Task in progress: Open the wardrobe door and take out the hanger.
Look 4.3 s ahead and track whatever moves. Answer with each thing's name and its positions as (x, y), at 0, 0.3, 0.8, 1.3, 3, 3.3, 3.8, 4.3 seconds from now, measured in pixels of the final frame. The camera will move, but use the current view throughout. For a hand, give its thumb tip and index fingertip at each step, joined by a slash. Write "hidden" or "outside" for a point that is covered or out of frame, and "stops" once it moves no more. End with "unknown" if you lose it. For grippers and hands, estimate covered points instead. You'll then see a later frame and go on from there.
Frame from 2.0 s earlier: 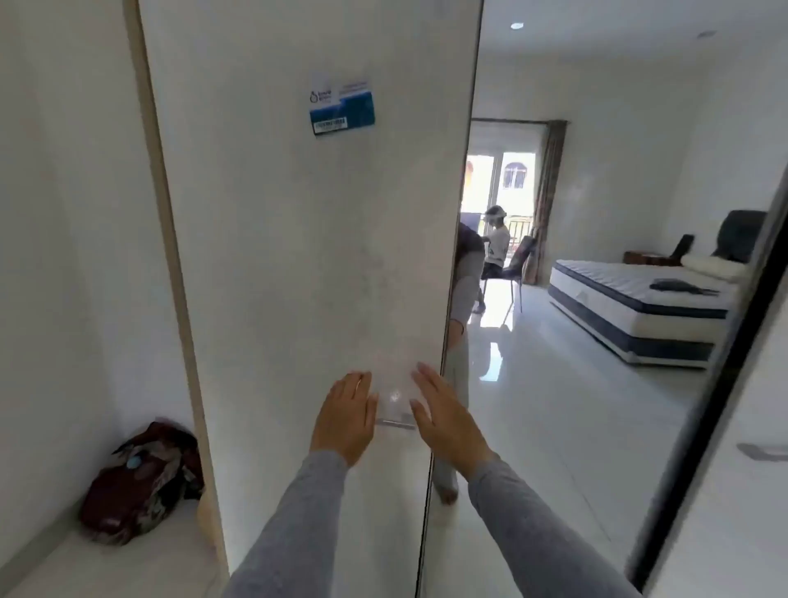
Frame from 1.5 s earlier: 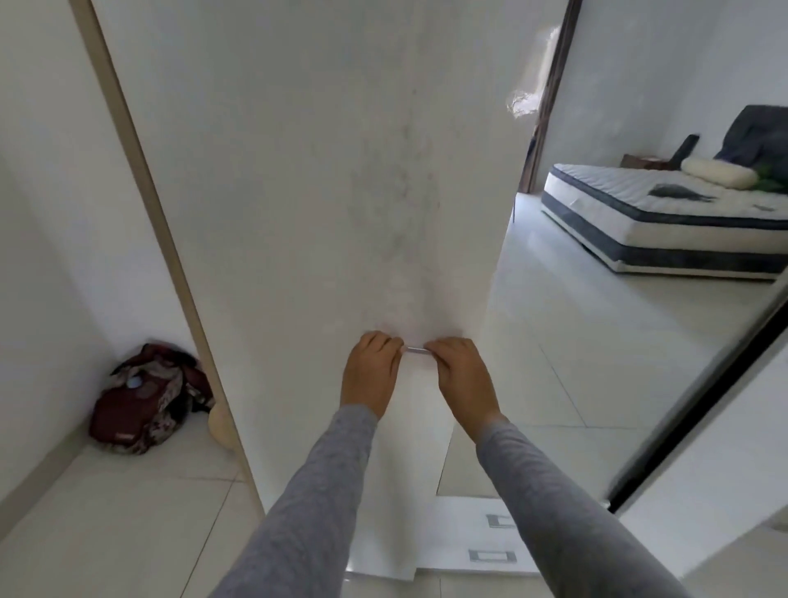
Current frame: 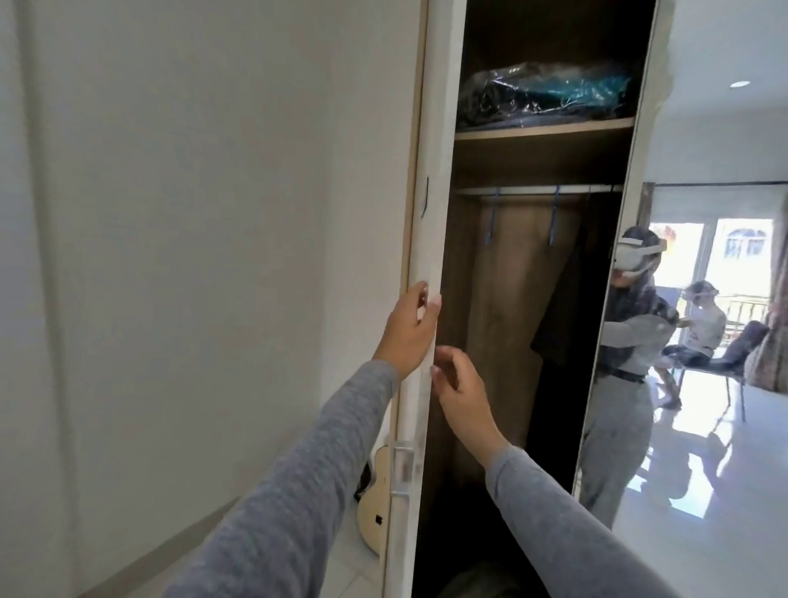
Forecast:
white wardrobe door: (427, 296) (401, 265) (352, 224) (333, 224) (407, 241) stops
mirrored wardrobe door: (702, 321) (702, 321) hidden hidden (785, 306) (769, 326) outside outside
left hand: (441, 296)/(432, 276) (392, 268)/(373, 222) (302, 241)/(289, 203) (267, 266)/(260, 236) (595, 362)/(604, 364) (604, 378)/(612, 376) (716, 478)/(745, 492) outside
right hand: (428, 365)/(426, 352) (375, 336)/(383, 306) (315, 308)/(320, 274) (297, 281)/(305, 257) (600, 352)/(600, 343) (596, 356)/(609, 352) (722, 429)/(728, 434) outside

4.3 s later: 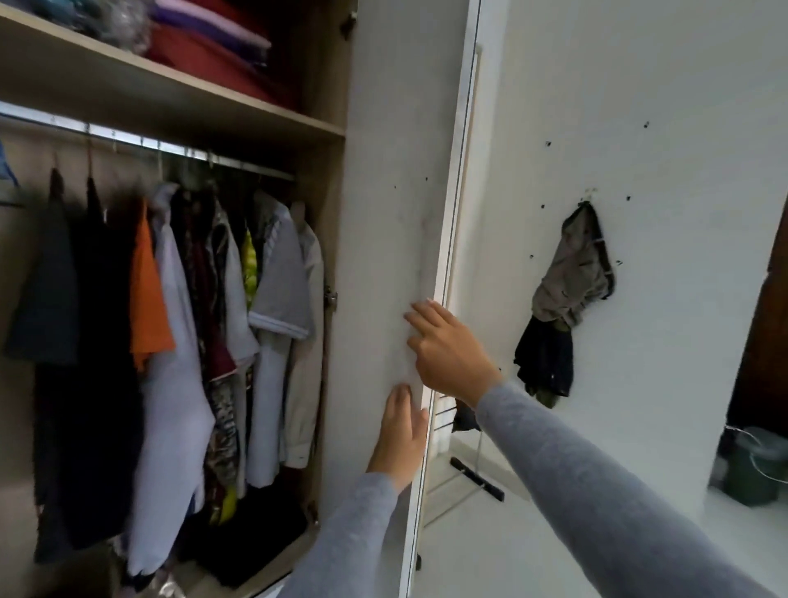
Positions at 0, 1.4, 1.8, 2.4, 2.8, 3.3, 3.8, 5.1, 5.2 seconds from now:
mirrored wardrobe door: (388, 284) (438, 295) (440, 275) hidden hidden hidden hidden hidden hidden
blue plastic hanger: (7, 179) (7, 179) (7, 179) (7, 179) outside outside outside outside outside
left hand: (425, 403)/(404, 377) (459, 349)/(436, 323) (343, 344)/(328, 327) outside outside outside outside outside outside
right hand: (435, 365)/(426, 360) (444, 297)/(430, 276) (362, 317)/(354, 299) (87, 213)/(84, 209) outside outside outside outside/(34, 519) outside

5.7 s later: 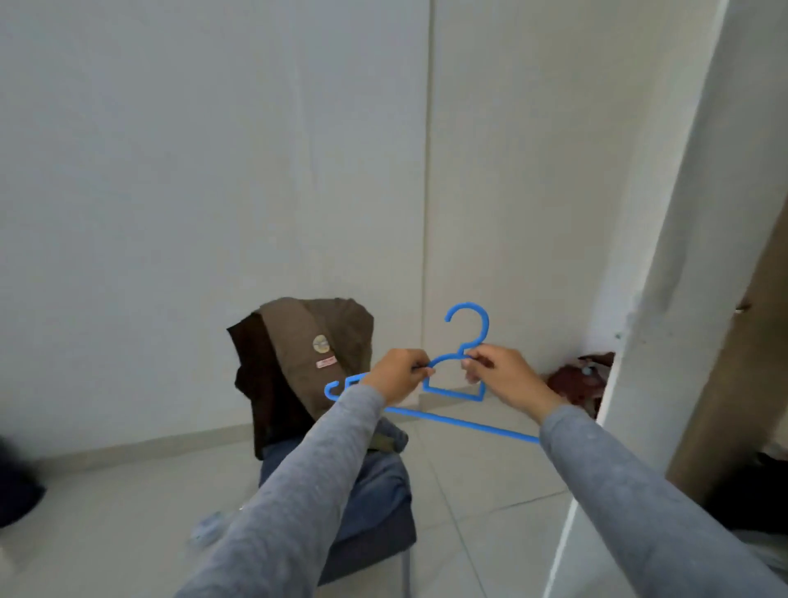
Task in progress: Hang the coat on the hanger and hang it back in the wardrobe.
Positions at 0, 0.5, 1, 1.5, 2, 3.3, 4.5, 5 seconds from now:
blue plastic hanger: (452, 388) (285, 373) (273, 319) (308, 286) (316, 294) (320, 290) (342, 256) (351, 237)
brown jacket with patches: (323, 351) (323, 351) (323, 351) (323, 351) (315, 365) (296, 338) (348, 301) (349, 275)
left hand: (430, 371)/(426, 375) (255, 364)/(252, 377) (235, 326)/(234, 335) (249, 306)/(251, 313) (263, 312)/(258, 325) (247, 304)/(240, 301) (330, 199)/(333, 199) (310, 176)/(315, 178)
right hand: (467, 366)/(468, 373) (283, 343)/(284, 348) (268, 299)/(269, 304) (314, 272)/(315, 275) (320, 282)/(319, 283) (317, 270)/(316, 272) (326, 233)/(337, 235) (348, 201)/(347, 203)

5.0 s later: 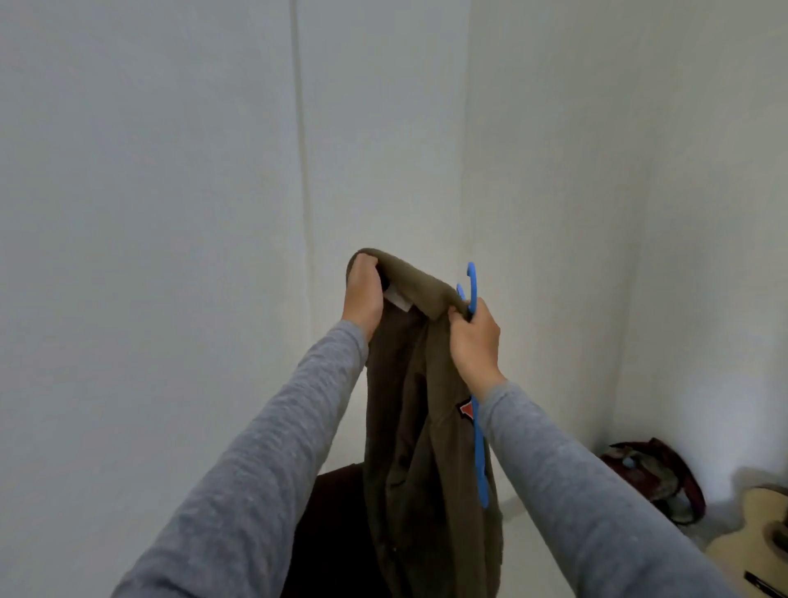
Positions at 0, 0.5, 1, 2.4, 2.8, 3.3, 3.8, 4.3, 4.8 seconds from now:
blue plastic hanger: (475, 382) (534, 325) (656, 294) (703, 315) (699, 447) (605, 402) (553, 443) (554, 397) (568, 400)
brown jacket with patches: (428, 432) (495, 445) (628, 489) (643, 524) (555, 513) (475, 490) (472, 491) (487, 469) (481, 444)
left hand: (375, 260)/(388, 264) (447, 394)/(420, 362) (583, 461)/(597, 469) (506, 381)/(516, 376) (477, 295)/(477, 315) (490, 331)/(477, 354) (494, 304)/(472, 325) (511, 333)/(499, 353) (493, 325)/(508, 288)
right hand: (455, 306)/(452, 311) (504, 282)/(505, 288) (641, 279)/(645, 284) (716, 314)/(719, 324) (650, 403)/(640, 396) (633, 362)/(624, 374) (559, 398)/(561, 414) (572, 334)/(569, 342) (570, 327)/(566, 334)

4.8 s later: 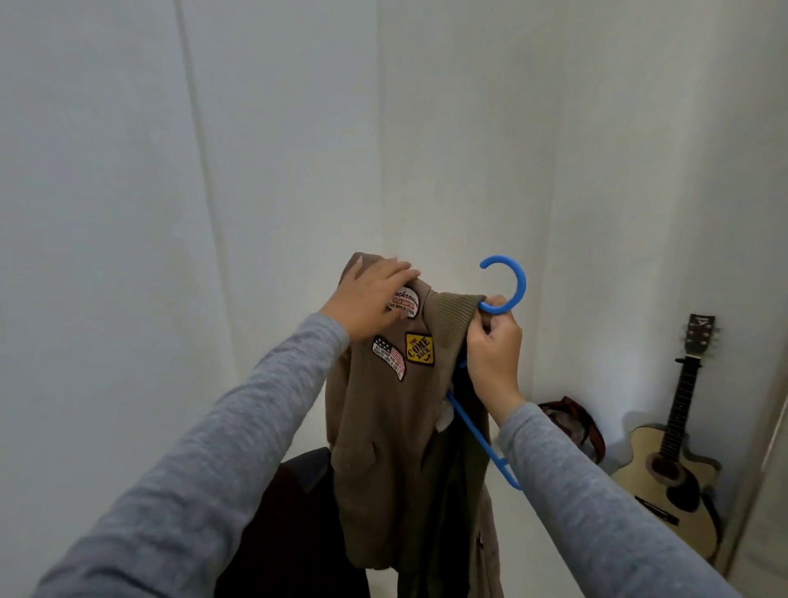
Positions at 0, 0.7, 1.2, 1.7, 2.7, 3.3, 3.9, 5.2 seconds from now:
blue plastic hanger: (470, 376) (456, 368) (430, 388) (420, 369) (423, 362) (437, 400) (444, 384) (440, 386)
brown jacket with patches: (406, 425) (407, 455) (403, 493) (408, 486) (419, 483) (419, 503) (431, 495) (436, 501)
left hand: (404, 310)/(417, 273) (382, 314)/(397, 311) (348, 341)/(371, 335) (335, 355)/(357, 339) (420, 305)/(413, 315) (440, 356)/(426, 363) (441, 331)/(433, 339) (440, 337)/(426, 330)
right hand: (471, 307)/(467, 314) (465, 417)/(455, 397) (467, 367)/(465, 383) (450, 383)/(473, 398) (485, 408)/(514, 393) (507, 380)/(514, 374) (510, 389)/(517, 399) (535, 403)/(542, 411)

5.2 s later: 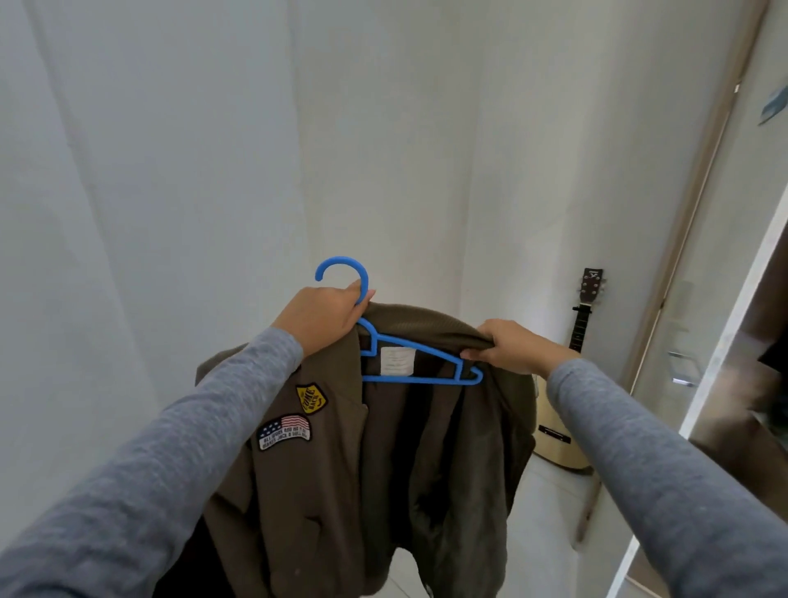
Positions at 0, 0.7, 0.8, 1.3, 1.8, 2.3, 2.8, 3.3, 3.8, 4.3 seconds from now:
blue plastic hanger: (369, 345) (394, 328) (388, 323) (364, 293) (362, 309) (370, 314) (390, 289) (362, 294) (348, 319) (365, 306)
brown jacket with patches: (369, 456) (379, 456) (382, 450) (368, 421) (376, 434) (373, 444) (386, 427) (372, 433) (366, 443) (375, 444)
left hand: (368, 295)/(353, 289) (387, 275)/(378, 279) (378, 265)/(367, 269) (340, 227)/(334, 247) (344, 239)/(331, 270) (352, 239)/(342, 271) (380, 223)/(360, 255) (339, 216)/(329, 250) (340, 241)/(317, 270) (347, 237)/(335, 265)
right hand: (461, 354)/(467, 360) (403, 380)/(402, 366) (424, 340)/(420, 351) (480, 333)/(494, 326) (496, 292)/(486, 300) (459, 298)/(449, 310) (445, 243)/(442, 263) (482, 317)/(500, 311) (506, 305)/(505, 319) (469, 306)/(460, 299)

